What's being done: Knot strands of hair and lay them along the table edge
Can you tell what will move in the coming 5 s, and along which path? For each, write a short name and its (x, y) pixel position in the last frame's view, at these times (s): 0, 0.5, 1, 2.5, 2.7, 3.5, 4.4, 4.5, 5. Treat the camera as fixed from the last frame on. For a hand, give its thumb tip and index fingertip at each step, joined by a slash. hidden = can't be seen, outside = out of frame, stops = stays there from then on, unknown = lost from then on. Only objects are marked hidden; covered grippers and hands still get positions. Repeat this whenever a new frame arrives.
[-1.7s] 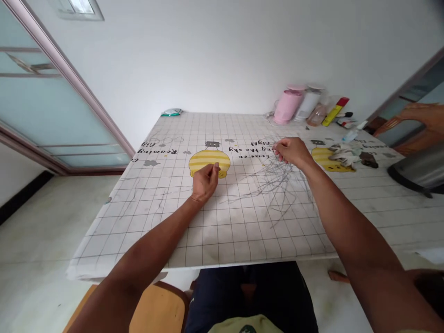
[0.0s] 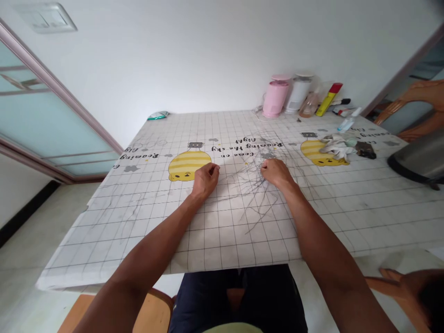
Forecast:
thin dark hair strand: hidden (272, 161) (289, 167) (228, 166) (224, 161) (222, 162) (222, 164) (224, 166) (224, 171)
left hand: (218, 167)/(219, 173) (218, 168)/(218, 173) (217, 166)/(219, 171) (221, 158)/(226, 162) (216, 156)/(222, 159) (214, 156)/(220, 158) (217, 163)/(221, 162) (220, 166)/(221, 162) (217, 169)/(222, 163)
right hand: (264, 169)/(262, 172) (274, 155)/(274, 158) (298, 136)/(300, 143) (229, 165)/(233, 163) (226, 163)/(229, 160) (225, 159)/(227, 161) (228, 166)/(226, 163) stops

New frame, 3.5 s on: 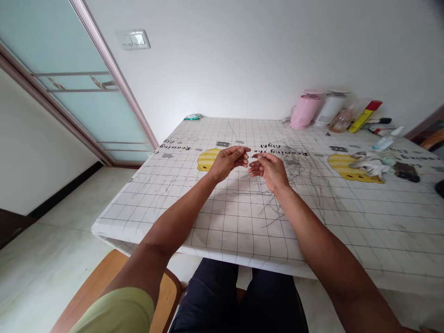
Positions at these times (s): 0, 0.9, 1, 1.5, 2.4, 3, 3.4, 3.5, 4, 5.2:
thin dark hair strand: (251, 155) (249, 160) (250, 162) (249, 167) (249, 171) (248, 168) (250, 166) (250, 166) (252, 166) (256, 169)
left hand: (246, 148)/(250, 152) (245, 158)/(247, 158) (247, 161)/(248, 158) (243, 164)/(247, 160) (245, 165)/(250, 164) (245, 164)/(248, 163) (247, 167)/(253, 168) (248, 167)/(252, 165) (248, 168)/(253, 166) (254, 171)/(255, 173)
right hand: (255, 154)/(255, 156) (254, 163)/(252, 160) (253, 163)/(252, 160) (254, 164)/(250, 161) (249, 169)/(250, 165) (250, 160)/(248, 172) (250, 161)/(257, 173) (251, 161)/(258, 173) (250, 163)/(259, 173) (257, 164)/(255, 161)

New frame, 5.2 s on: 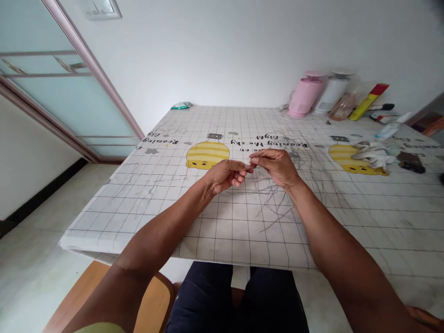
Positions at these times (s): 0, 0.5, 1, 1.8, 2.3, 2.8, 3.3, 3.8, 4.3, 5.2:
thin dark hair strand: (251, 166) (256, 164) (249, 160) (253, 164) (250, 159) (236, 162) (221, 164) (220, 165) (221, 164) hidden
left hand: (249, 168)/(251, 170) (249, 170)/(252, 174) (244, 156)/(246, 160) (251, 160)/(251, 165) (243, 151)/(243, 160) (223, 161)/(225, 172) (229, 187)/(230, 191) (233, 195)/(230, 196) (230, 192)/(229, 193) (215, 160)/(216, 165)
right hand: (252, 160)/(251, 157) (264, 150)/(263, 150) (262, 146)/(254, 159) (266, 140)/(259, 153) (250, 156)/(254, 165) (242, 140)/(249, 148) (207, 131)/(207, 131) (197, 129)/(196, 127) (196, 128)/(197, 130) (277, 165)/(288, 169)

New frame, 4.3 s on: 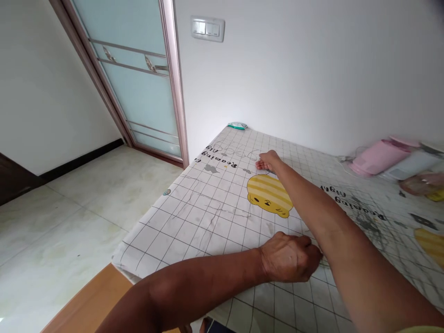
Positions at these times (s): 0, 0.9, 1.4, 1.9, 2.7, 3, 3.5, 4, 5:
thin dark hair strand: hidden hidden (377, 257) (417, 268) (433, 277) (430, 282) (392, 261) (363, 252) (337, 249)
left hand: (313, 261)/(308, 259) (292, 209)/(290, 214) (335, 229)/(331, 233) (357, 251)/(347, 255) (384, 280)/(362, 287) (420, 313)/(393, 297) (388, 244)/(374, 245) (370, 236)/(356, 237) (332, 235)/(331, 225)
right hand: (257, 157)/(257, 158) (362, 239)/(383, 252) (373, 245)/(387, 258) (434, 246)/outside outside outside outside/(414, 252) (377, 245)/(375, 242) (350, 238)/(341, 224)

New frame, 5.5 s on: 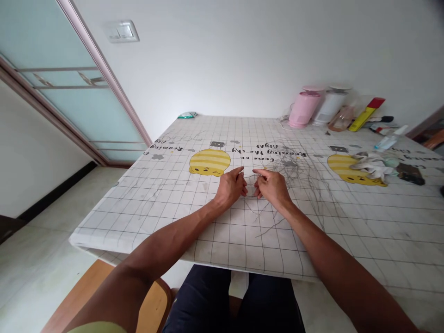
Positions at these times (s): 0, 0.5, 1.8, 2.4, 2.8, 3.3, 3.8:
thin dark hair strand: (250, 183) (249, 178) (255, 175) (253, 176) (255, 177) (256, 179) (252, 182)
left hand: (244, 173)/(246, 168) (242, 170)/(245, 166) (256, 176)/(256, 176) (254, 176)/(255, 183) (260, 181)/(257, 191) (260, 184)/(259, 192) (252, 187)/(252, 194)
right hand: (254, 177)/(249, 172) (249, 174)/(250, 172) (259, 176)/(254, 175) (258, 175)/(253, 178) (256, 171)/(255, 171) (258, 171)/(260, 172) (264, 162)/(256, 169)

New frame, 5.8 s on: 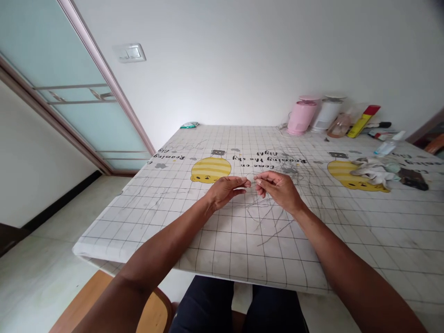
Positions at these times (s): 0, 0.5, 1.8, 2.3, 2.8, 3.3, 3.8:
thin dark hair strand: (253, 182) (254, 181) (237, 186) (237, 188) hidden hidden hidden
left hand: (248, 178)/(248, 185) (247, 174)/(248, 180) (270, 226)/(265, 222) (269, 229)/(266, 223) (233, 166)/(233, 182) (234, 166)/(232, 182) (238, 171)/(235, 187)
right hand: (255, 180)/(254, 181) (257, 177)/(258, 180) (210, 146)/(212, 144) (207, 139)/(210, 142) (271, 152)/(270, 154) (284, 183)/(291, 187) (290, 180)/(295, 184)

